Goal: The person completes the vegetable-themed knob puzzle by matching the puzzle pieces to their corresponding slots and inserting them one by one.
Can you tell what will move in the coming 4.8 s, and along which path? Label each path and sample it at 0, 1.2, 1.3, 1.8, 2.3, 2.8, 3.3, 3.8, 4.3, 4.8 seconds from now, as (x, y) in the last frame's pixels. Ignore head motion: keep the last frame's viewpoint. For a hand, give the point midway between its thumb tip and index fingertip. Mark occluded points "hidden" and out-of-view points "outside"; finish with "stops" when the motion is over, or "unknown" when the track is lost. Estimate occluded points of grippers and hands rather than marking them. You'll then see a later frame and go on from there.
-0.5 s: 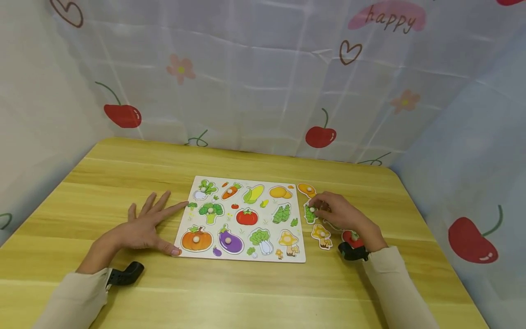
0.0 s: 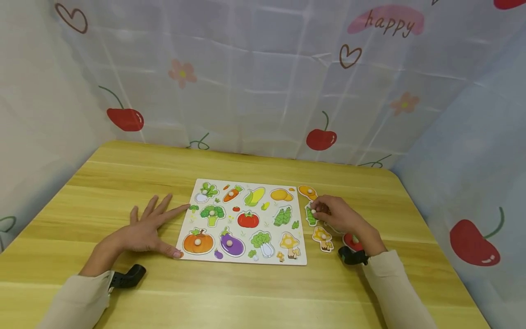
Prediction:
green pea pod puzzle piece: (311, 214) (287, 217) (284, 217) stops
right hand: (315, 213) (293, 216) (291, 216) (285, 216) (295, 209) (323, 203) (340, 205) stops

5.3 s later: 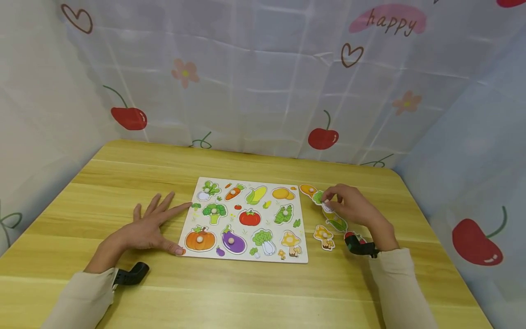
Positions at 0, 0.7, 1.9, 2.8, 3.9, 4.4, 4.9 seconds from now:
green and white cabbage puzzle piece: (323, 201) (300, 213) (267, 236) (264, 242) stops
right hand: (328, 204) (304, 215) (270, 239) (266, 245) (298, 218) (319, 209) (334, 214)

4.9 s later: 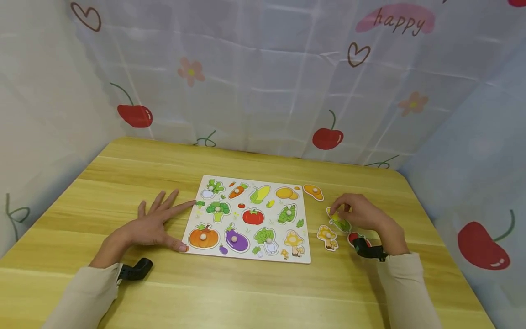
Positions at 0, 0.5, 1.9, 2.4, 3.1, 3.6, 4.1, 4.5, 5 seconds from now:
yellow corn puzzle piece: (339, 220) (339, 220) (322, 210) (292, 201) (266, 193) (256, 196) stops
right hand: (338, 214) (341, 219) (324, 207) (295, 198) (271, 191) (260, 194) (260, 195) (260, 195) (267, 193)

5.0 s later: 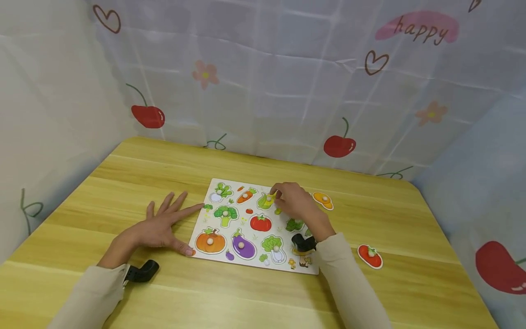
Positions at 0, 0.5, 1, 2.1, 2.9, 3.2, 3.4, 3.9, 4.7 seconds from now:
orange-brown potato puzzle piece: (323, 200) (323, 200) (323, 200) (321, 200) (316, 199) (310, 198) (304, 199) (293, 200) (293, 200)
right hand: (275, 199) (302, 201) (318, 200) (325, 202) (320, 199) (314, 199) (309, 200) (297, 201) (295, 202)

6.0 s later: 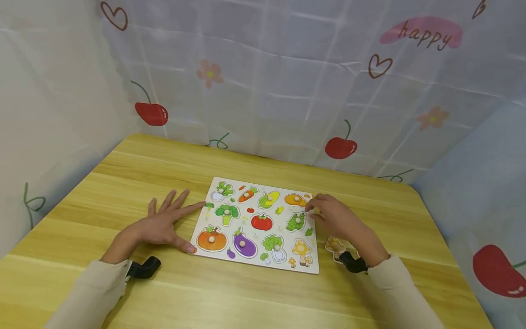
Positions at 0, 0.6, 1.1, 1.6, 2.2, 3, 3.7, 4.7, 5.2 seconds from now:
yellow mushroom puzzle piece: (336, 249) (336, 249) (337, 250) (337, 246) (324, 246) (304, 251) stops
right hand: (311, 216) (333, 244) (337, 251) (337, 249) (325, 249) (305, 254) (302, 254) (335, 251) (354, 254)

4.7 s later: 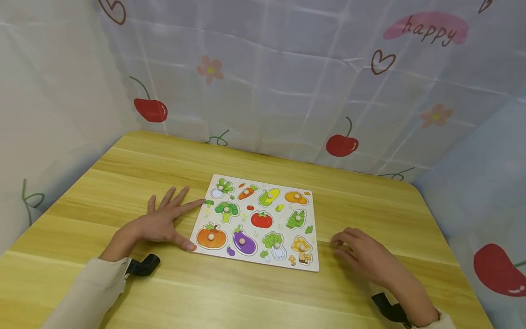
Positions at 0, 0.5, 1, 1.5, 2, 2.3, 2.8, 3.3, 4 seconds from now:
red tomato puzzle piece: (369, 255) (369, 255) (369, 255) (369, 256) (362, 252) (355, 246) (332, 235) (304, 221) (262, 218)
right hand: (335, 250) (354, 253) (373, 255) (371, 255) (364, 252) (357, 247) (335, 237) (307, 224) (265, 219)

